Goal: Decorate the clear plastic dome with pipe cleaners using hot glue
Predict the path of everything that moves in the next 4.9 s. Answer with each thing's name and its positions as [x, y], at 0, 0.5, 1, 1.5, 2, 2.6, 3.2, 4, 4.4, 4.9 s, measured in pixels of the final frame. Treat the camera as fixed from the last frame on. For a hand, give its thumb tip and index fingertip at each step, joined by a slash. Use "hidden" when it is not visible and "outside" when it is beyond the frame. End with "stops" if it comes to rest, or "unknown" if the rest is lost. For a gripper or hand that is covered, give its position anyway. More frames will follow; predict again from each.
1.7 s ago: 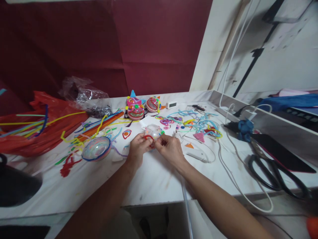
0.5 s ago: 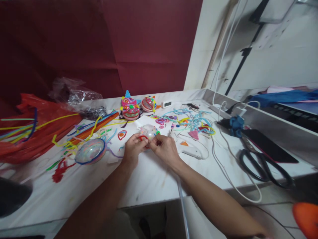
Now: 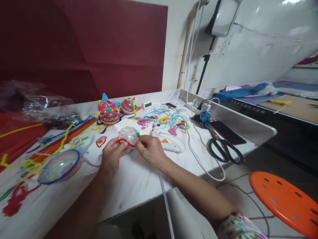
clear plastic dome with red pipe cleaner trim: [128, 137] [130, 138] [130, 140] [128, 145] stops
left hand: [129, 141]/[122, 140] [130, 141]/[122, 140] [133, 143]/[124, 142] [136, 144]/[126, 143] [136, 146]/[128, 143] [134, 147]/[128, 143] [135, 147]/[128, 144] [135, 147]/[128, 143] [133, 146]/[127, 143] [125, 141]/[125, 142]
right hand: [138, 145]/[137, 150] [178, 131]/[174, 134] [162, 141]/[157, 144] [131, 139]/[124, 143] [131, 141]/[126, 143] [130, 141]/[126, 142] [131, 140]/[126, 143] [129, 143]/[128, 147] [129, 142]/[130, 148] [129, 140]/[129, 147]

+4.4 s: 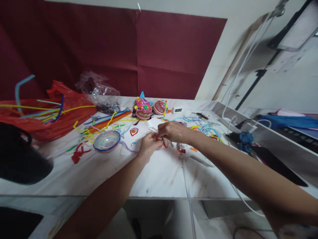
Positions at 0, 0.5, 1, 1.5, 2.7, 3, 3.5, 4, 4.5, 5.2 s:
clear plastic dome with red pipe cleaner trim: [161, 139] [161, 139] [162, 139] [162, 138] [160, 132] [160, 131] [157, 130] [155, 129] [154, 130] [152, 129]
left hand: [165, 142]/[160, 137] [159, 135]/[158, 136] [159, 135]/[157, 136] [160, 134]/[156, 135] [156, 133]/[153, 134] [157, 132]/[153, 133] [153, 131]/[150, 130] [152, 130]/[149, 130] [151, 130]/[148, 130] [149, 129]/[147, 130]
right hand: [161, 137]/[160, 143] [162, 135]/[160, 142] [162, 134]/[156, 141] [164, 141]/[159, 134] [164, 138]/[166, 135] [163, 137]/[166, 134] [161, 135]/[164, 131] stops

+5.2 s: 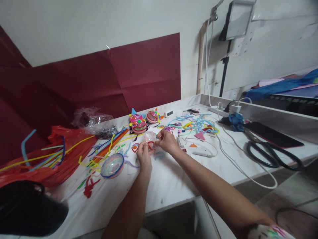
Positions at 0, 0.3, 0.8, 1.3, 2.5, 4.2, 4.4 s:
left hand: [147, 142]/[146, 143] [146, 142]/[146, 143] [147, 142]/[147, 143] [148, 141]/[148, 143] [147, 142]/[147, 142] [156, 143]/[151, 144] [156, 143]/[151, 144]

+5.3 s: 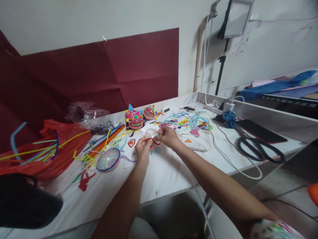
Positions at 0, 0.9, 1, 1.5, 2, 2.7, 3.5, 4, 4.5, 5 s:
left hand: [153, 138]/[148, 138] [152, 138]/[149, 139] [154, 138]/[150, 139] [158, 140]/[153, 140] [157, 143]/[154, 140] [157, 144]/[157, 141] [156, 146]/[150, 134] stops
right hand: [154, 140]/[159, 135] [163, 142]/[162, 142] [161, 140]/[160, 141] [157, 140]/[157, 134] [157, 140]/[159, 134] [157, 141]/[156, 134] [159, 140]/[153, 140] [159, 141]/[155, 140] [159, 139]/[154, 140] [160, 134]/[154, 136]

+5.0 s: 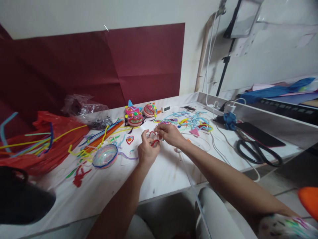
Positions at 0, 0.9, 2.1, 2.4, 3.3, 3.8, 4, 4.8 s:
left hand: [156, 143]/[149, 130] [156, 143]/[150, 131] [156, 141]/[151, 137] [155, 139]/[147, 136] [152, 137]/[147, 136] [153, 137]/[149, 137] [154, 137]/[149, 136] [156, 135]/[153, 136]
right hand: [160, 132]/[153, 133] [159, 142]/[157, 140] unknown

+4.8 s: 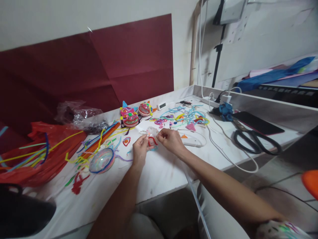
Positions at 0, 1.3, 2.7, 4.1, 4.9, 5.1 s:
clear plastic dome with red pipe cleaner trim: [152, 137] [152, 137] [140, 136] [144, 135] [142, 132] [143, 133]
left hand: [150, 135]/[148, 136] [151, 138]/[150, 137] [134, 136]/[132, 135] stops
right hand: [159, 137]/[156, 139] [156, 139]/[151, 140] [178, 147]/[174, 146] [185, 156]/[179, 154] stops

